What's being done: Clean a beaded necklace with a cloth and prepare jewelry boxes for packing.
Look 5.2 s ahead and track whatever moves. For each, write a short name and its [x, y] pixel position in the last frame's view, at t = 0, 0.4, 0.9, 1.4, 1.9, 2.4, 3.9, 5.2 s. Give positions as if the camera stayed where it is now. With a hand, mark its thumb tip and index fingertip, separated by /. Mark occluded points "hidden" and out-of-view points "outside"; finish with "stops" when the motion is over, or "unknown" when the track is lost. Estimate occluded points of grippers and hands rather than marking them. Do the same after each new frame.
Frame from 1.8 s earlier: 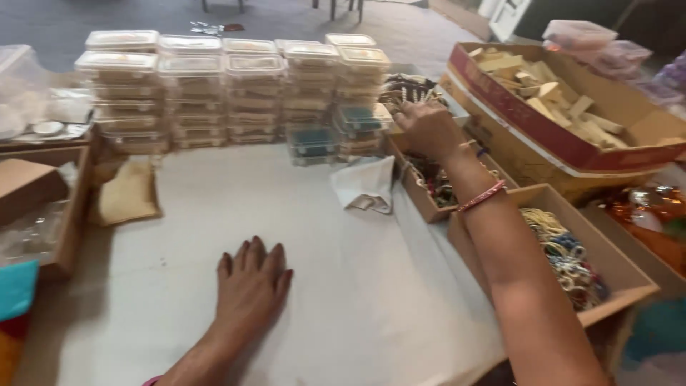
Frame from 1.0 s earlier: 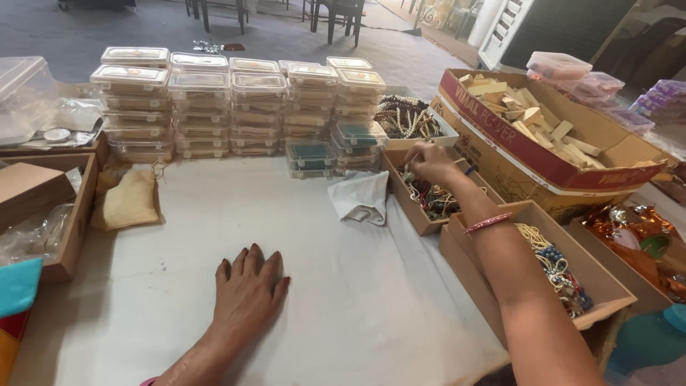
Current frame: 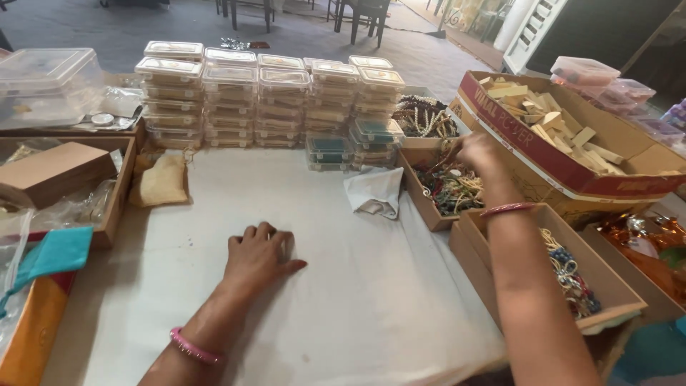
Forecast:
dark brown beaded necklace: [448, 157] [438, 145] [303, 244] [286, 243] [302, 234] [270, 234] [282, 229] [318, 216]
small white cloth: [374, 192] [374, 192] [371, 188] [305, 218] [348, 207] [300, 223] [320, 213] [288, 216]
left hand: [303, 265]/[289, 236] [303, 257]/[286, 225] [287, 235]/[277, 229] [291, 257]/[278, 241] [277, 244]/[269, 237] [259, 230]/[252, 224] [253, 235]/[250, 223] [264, 241]/[255, 208]
right hand: [461, 156]/[456, 150] [438, 141]/[440, 135] [350, 203]/[367, 182] [298, 235]/[297, 216] [337, 208]/[344, 200] [298, 236]/[300, 230] [324, 234]/[324, 222] [282, 250]/[276, 217]

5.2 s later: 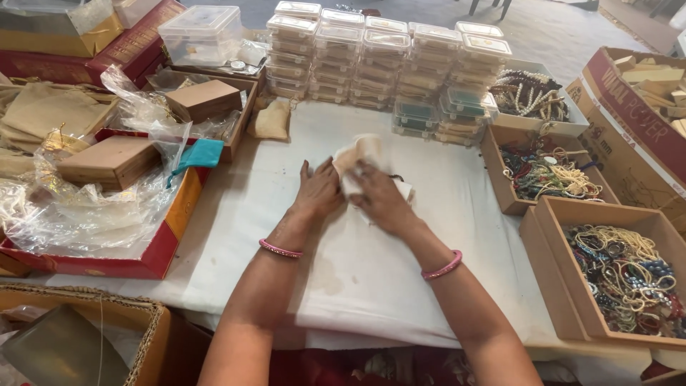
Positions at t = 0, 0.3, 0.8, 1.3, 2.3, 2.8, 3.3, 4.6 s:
dark brown beaded necklace: [394, 178] [363, 178] [389, 174] [373, 180] [406, 175] [405, 174] [377, 180] [382, 181]
small white cloth: [368, 169] [396, 159] [355, 166] [416, 164] [377, 169] [375, 175] [391, 162] [419, 157]
left hand: [343, 190]/[340, 160] [343, 189]/[342, 165] [348, 189]/[347, 181] [342, 184]/[338, 177] [364, 179]/[363, 153] [355, 183]/[357, 161] [364, 193]/[365, 188] [350, 184]/[345, 183]
right hand: [357, 198]/[357, 168] [381, 182]/[390, 165] [367, 192]/[363, 170] [412, 182]/[413, 171] [363, 192]/[356, 185] [376, 188]/[370, 181] [399, 176]/[384, 167] [424, 171]/[407, 152]

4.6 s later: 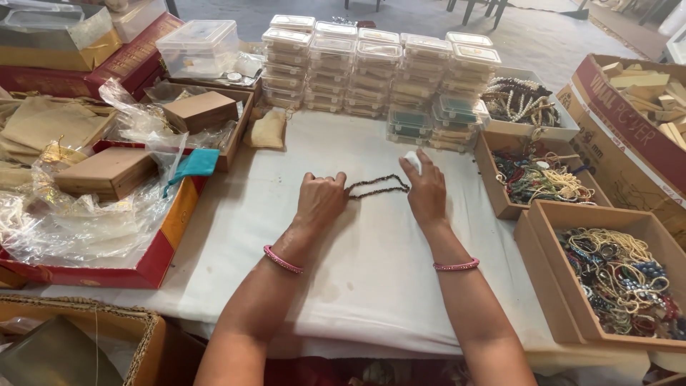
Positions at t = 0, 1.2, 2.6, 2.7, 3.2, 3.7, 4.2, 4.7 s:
dark brown beaded necklace: [376, 187] [366, 192] [370, 191] [372, 191] [349, 193] [368, 194] [385, 192] [376, 192]
small white cloth: [413, 163] [398, 174] [406, 177] [416, 176] [367, 182] [391, 170] [429, 175] [380, 172]
left hand: [345, 190]/[340, 190] [330, 195]/[332, 192] [341, 189]/[340, 185] [340, 188]/[341, 185] [341, 199]/[334, 176] [345, 202]/[348, 199] [347, 206]/[347, 202] [350, 207]/[347, 200]
right hand: [417, 176]/[400, 159] [393, 189]/[393, 182] [403, 186]/[409, 182] [415, 181]/[421, 179] [366, 199]/[363, 185] [400, 181]/[385, 165] [424, 185]/[415, 176] [358, 200]/[361, 177]

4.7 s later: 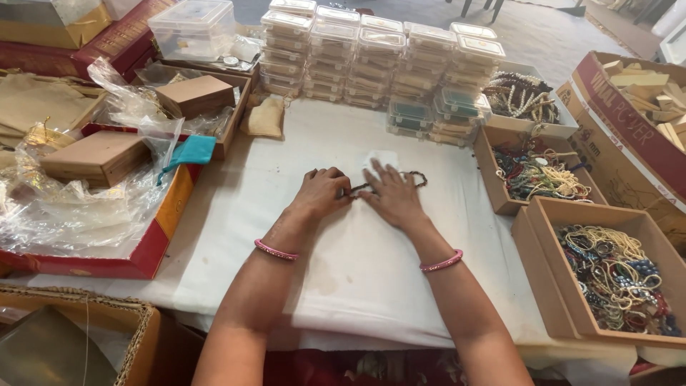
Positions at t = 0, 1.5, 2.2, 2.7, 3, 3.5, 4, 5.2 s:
dark brown beaded necklace: [377, 186] [401, 189] [378, 194] [377, 192] [393, 191] [389, 192] [376, 181] [383, 187]
small white cloth: [382, 165] [350, 168] [420, 170] [378, 187] [444, 178] [441, 176] [446, 164] [372, 176]
right hand: [358, 193]/[362, 170] [352, 203]/[350, 174] [412, 163]/[422, 164] [381, 193]/[375, 172] [440, 183]/[434, 172] [427, 196]/[425, 187] [435, 175]/[434, 172] [374, 190]/[361, 179]

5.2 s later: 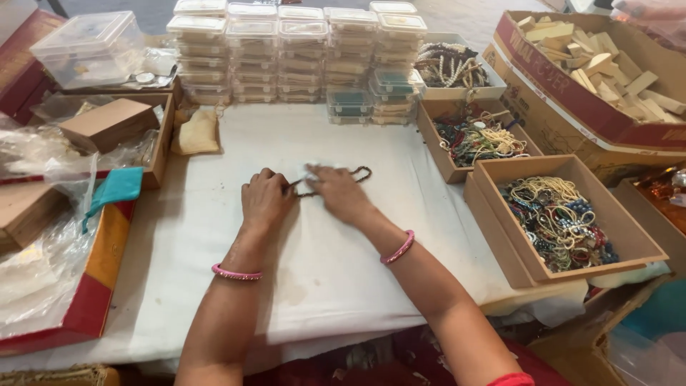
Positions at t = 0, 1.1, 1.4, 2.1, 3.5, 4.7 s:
small white cloth: [313, 174] [368, 160] [332, 157] [326, 157] [336, 161] [360, 152]
right hand: [318, 187]/[303, 179] [373, 172]/[361, 162] [349, 168]/[326, 152] [347, 170]/[325, 157] [344, 172]/[327, 164] [360, 168]/[354, 159]

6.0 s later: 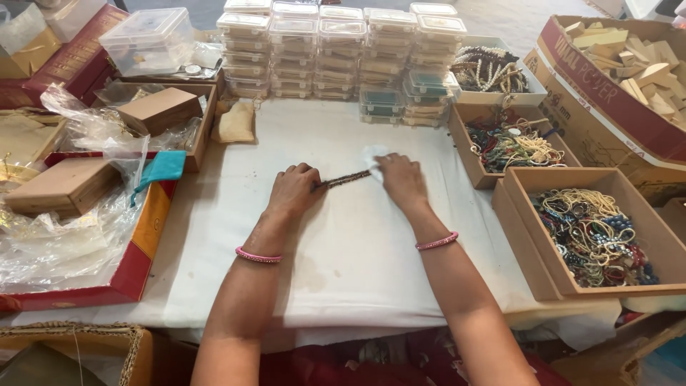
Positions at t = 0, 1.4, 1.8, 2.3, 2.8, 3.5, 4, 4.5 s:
dark brown beaded necklace: [349, 178] [379, 169] [358, 175] [354, 176] [352, 180] [367, 176] [358, 180] [354, 173]
small white cloth: [377, 161] [327, 169] [399, 152] [336, 168] [360, 156] [421, 152] [427, 161] [427, 161]
left hand: [324, 189]/[317, 186] [325, 187]/[318, 183] [327, 187]/[318, 186] [327, 189]/[318, 185] [328, 192]/[321, 185] [329, 186]/[319, 183] [324, 186]/[320, 180] [321, 170]/[322, 168]
right hand: [381, 168]/[375, 161] [331, 190]/[329, 163] [389, 164]/[391, 154] [343, 184]/[341, 172] [354, 173]/[358, 159] [422, 165]/[424, 145] [389, 177]/[381, 167] [384, 165]/[385, 163]

